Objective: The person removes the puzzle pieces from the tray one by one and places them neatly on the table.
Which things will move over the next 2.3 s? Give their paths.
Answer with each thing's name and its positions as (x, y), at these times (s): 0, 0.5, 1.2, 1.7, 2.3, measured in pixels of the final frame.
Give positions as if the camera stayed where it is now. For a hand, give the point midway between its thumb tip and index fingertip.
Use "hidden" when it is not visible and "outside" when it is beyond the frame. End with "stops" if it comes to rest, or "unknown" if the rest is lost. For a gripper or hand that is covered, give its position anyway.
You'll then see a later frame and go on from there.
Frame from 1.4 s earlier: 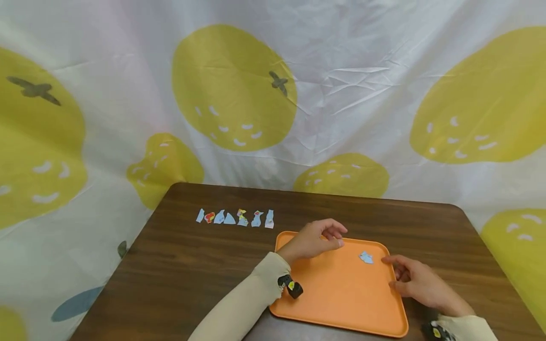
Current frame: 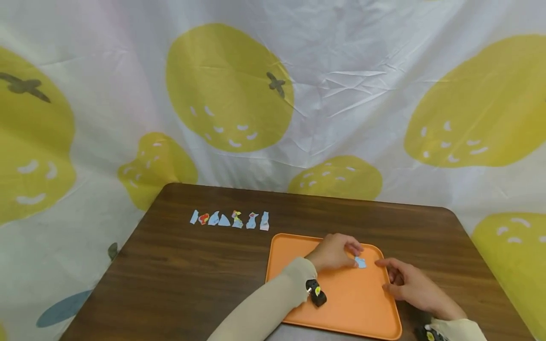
light blue puzzle piece: (360, 262) (357, 263) (358, 249) (346, 247) (313, 232)
left hand: (360, 253) (358, 259) (358, 245) (346, 242) (315, 226)

